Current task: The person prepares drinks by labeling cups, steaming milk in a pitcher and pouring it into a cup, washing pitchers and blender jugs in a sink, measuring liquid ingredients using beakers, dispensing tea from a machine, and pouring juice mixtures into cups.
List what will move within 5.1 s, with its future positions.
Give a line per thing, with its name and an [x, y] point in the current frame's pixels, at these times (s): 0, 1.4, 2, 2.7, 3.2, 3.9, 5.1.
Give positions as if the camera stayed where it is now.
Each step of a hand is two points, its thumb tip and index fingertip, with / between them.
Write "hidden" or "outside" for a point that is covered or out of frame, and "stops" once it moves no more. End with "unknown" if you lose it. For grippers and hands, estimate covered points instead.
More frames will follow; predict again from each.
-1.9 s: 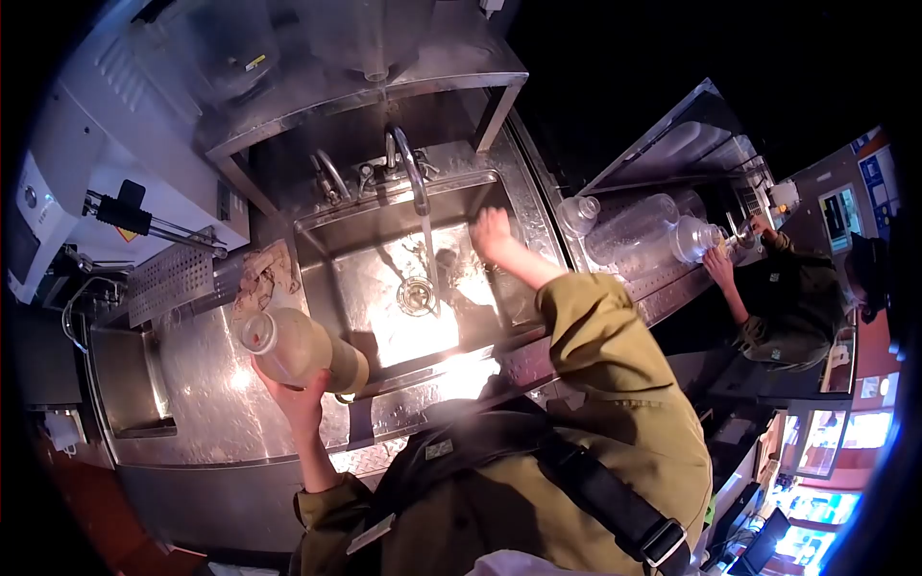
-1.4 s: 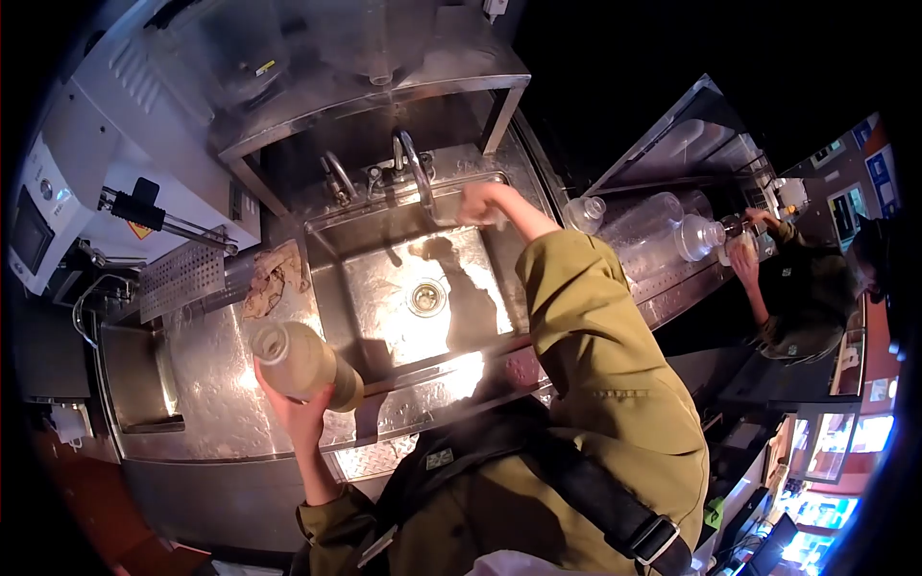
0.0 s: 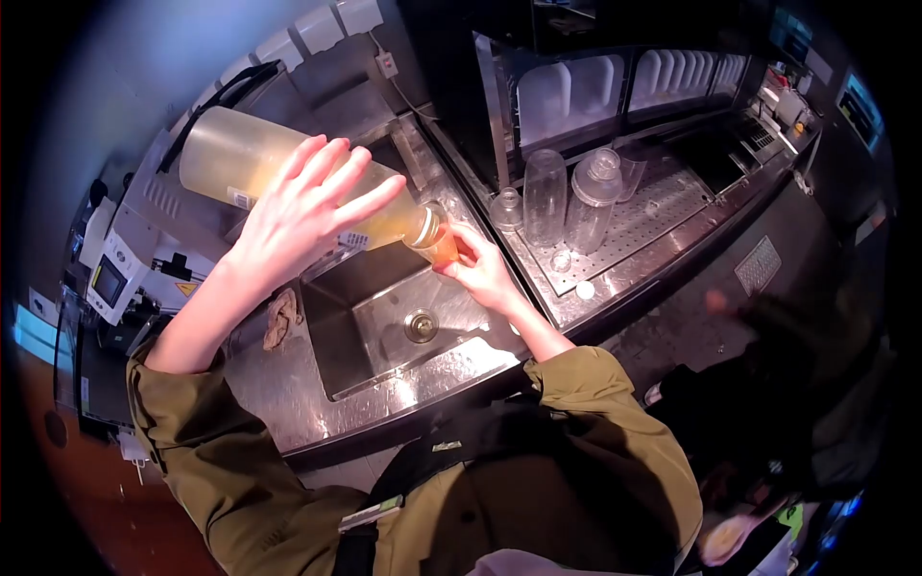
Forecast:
pale yellow juice bottle: [303, 180] [408, 212] [474, 283] [478, 343] [565, 385] [763, 377] [863, 206]
white cap of the pale juice bottle: [585, 289] [585, 289] [585, 289] [534, 300] [616, 381] [792, 376] [871, 201]
clear conical measuring beaker: [442, 248] [510, 251] [615, 245] stops
left hand: [323, 217]/[398, 175] [414, 243]/[447, 174] [479, 315]/[456, 252] [497, 357]/[505, 296] [568, 405]/[589, 354] [753, 398]/[768, 359] [864, 212]/[863, 196]
right hand: [436, 270]/[438, 227] [507, 275]/[513, 244] [604, 260]/[618, 248] [544, 310]/[529, 289] [617, 364]/[612, 382] [791, 368]/[775, 387] [868, 219]/[863, 210]

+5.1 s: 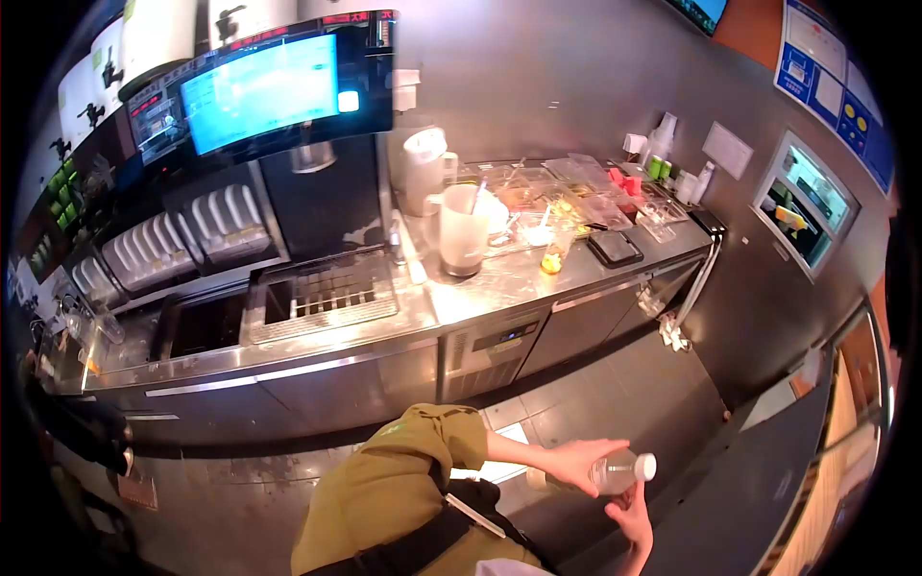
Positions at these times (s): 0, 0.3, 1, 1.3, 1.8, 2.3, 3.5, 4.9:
pale yellow juice bottle: [602, 472] [711, 358] [775, 208] [768, 193] [769, 189] hidden hidden hidden
white cap of the pale juice bottle: [645, 467] [733, 317] [772, 188] [769, 178] [772, 177] hidden hidden hidden
orange juice bottle: [789, 217] [789, 217] [789, 217] [791, 218] [793, 215] [744, 276] [505, 447] [82, 350]
left hand: [591, 493]/[626, 440] [720, 356]/[711, 327] [777, 209]/[767, 194] [772, 195]/[763, 180] [772, 203]/[763, 187] [745, 254]/[745, 259] [491, 450]/[482, 438] [89, 370]/[83, 364]
right hand: [604, 510]/[629, 468] [705, 380]/[725, 358] [799, 237]/[803, 239] [794, 208]/[801, 210] [797, 207]/[799, 206] [724, 260]/[726, 264] [440, 457]/[450, 462] [75, 335]/[76, 325]

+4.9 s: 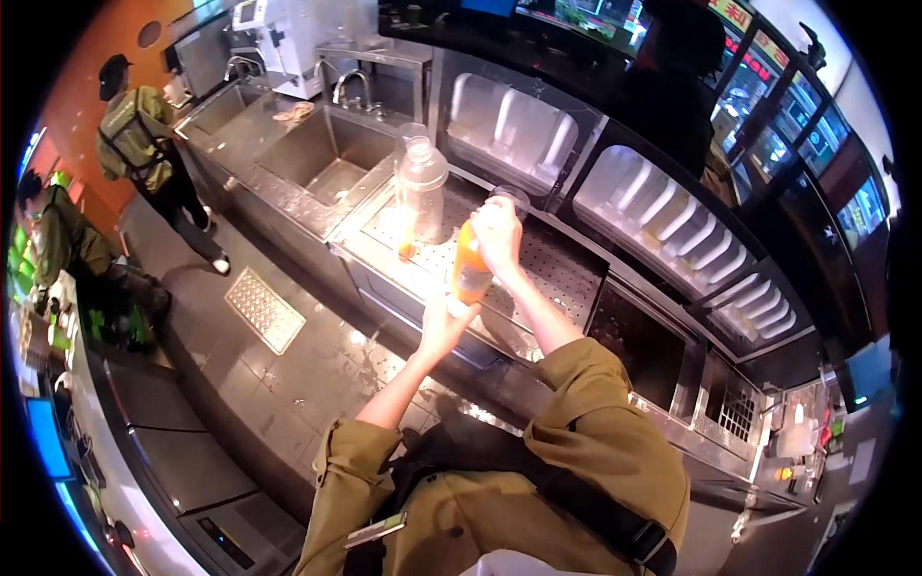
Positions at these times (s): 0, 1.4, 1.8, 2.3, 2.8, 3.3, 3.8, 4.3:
clear plastic shaker cup: [509, 206] [789, 401] [810, 389] [805, 383] stops
left hand: [475, 311]/[445, 276] [790, 405]/[796, 374] [810, 401]/[821, 367] stops
right hand: [472, 218]/[488, 205] [851, 418]/[858, 414] [865, 401]/[870, 404] [828, 432]/[835, 430] [738, 456]/[748, 449] stops

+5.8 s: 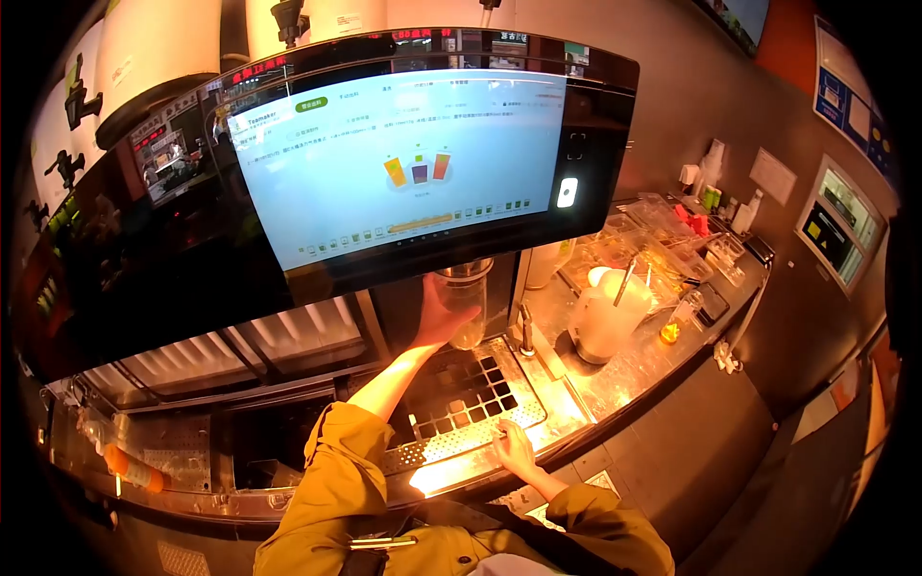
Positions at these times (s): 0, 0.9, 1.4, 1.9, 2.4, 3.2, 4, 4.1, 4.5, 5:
orange juice bottle: [135, 469] [135, 469] [135, 464] [127, 500] [107, 517] [100, 524] [116, 506] [112, 508] [103, 502] [112, 495]
white cap of the orange juice bottle: hidden [97, 453] [102, 450] hidden hidden hidden [134, 475] [148, 473] stops
clear plastic shaker cup: [464, 301] [179, 464] [167, 461] stops
left hand: [477, 307]/[445, 267] [183, 474]/[151, 465] [142, 479]/[126, 480] [125, 506]/[112, 482] unknown
right hand: [496, 438]/[502, 425] [167, 472]/[157, 462] [98, 454]/[98, 437] [85, 488]/[81, 476] unknown

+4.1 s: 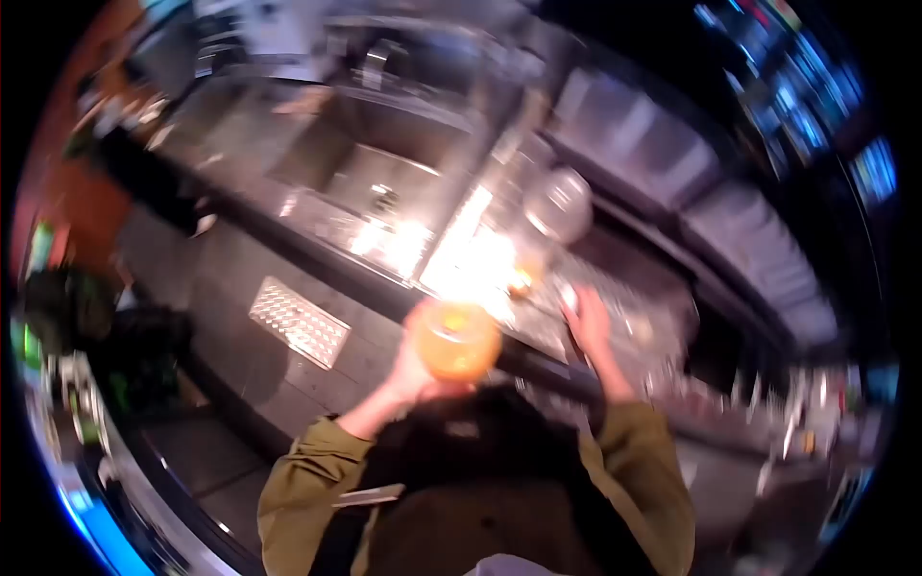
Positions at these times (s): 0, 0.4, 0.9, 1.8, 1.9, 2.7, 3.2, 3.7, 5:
clear conical measuring beaker: [523, 276] [527, 283] [687, 351] [706, 328] [715, 339] [668, 322] [673, 317] [682, 313] [694, 307]
orange juice bottle: [458, 343] [439, 317] [510, 322] [578, 329] [589, 328] [650, 292] [673, 291] [685, 281] [700, 275]
left hand: [472, 388]/[449, 309] [453, 359]/[425, 299] [505, 358]/[490, 295] [558, 362]/[554, 282] [569, 363]/[563, 279] [588, 316]/[641, 226] [599, 298]/[679, 234] [611, 287]/[693, 224] [621, 275]/[711, 214]
right hand: [567, 309]/[580, 289] [509, 297]/[540, 274] [668, 362]/[694, 349] [703, 349]/[718, 327] [701, 357]/[721, 337] [679, 334]/[652, 307] [683, 330]/[654, 309] [693, 326]/[663, 299] [703, 323]/[674, 285]

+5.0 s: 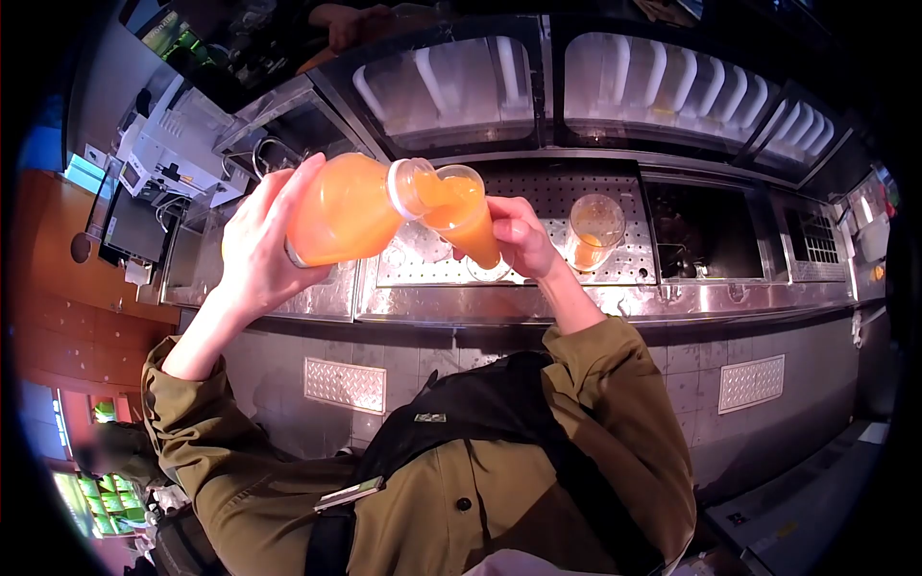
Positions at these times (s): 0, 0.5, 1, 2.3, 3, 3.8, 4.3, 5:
clear conical measuring beaker: [465, 219] [491, 227] [634, 243] [573, 235] [543, 234] [519, 234] [519, 234] hidden
orange juice bottle: [350, 209] [382, 206] [473, 177] [456, 161] [456, 161] [473, 185] [488, 172] [617, 190]
white cap of the orange juice bottle: [485, 257] [485, 257] [485, 257] hidden [471, 197] hidden hidden hidden
left hand: [320, 253]/[319, 156] [398, 259]/[345, 163] [499, 188]/[444, 156] [483, 269]/[481, 247] [481, 223]/[432, 176] [496, 160]/[473, 139] [491, 144]/[457, 130] [607, 203]/[585, 184]
right hand: [496, 226]/[448, 209] [522, 243]/[479, 214] [645, 265]/[639, 231] [579, 260]/[589, 219] [457, 213]/[466, 180] [462, 152]/[463, 144] [454, 125]/[458, 114] [725, 279]/[730, 253]

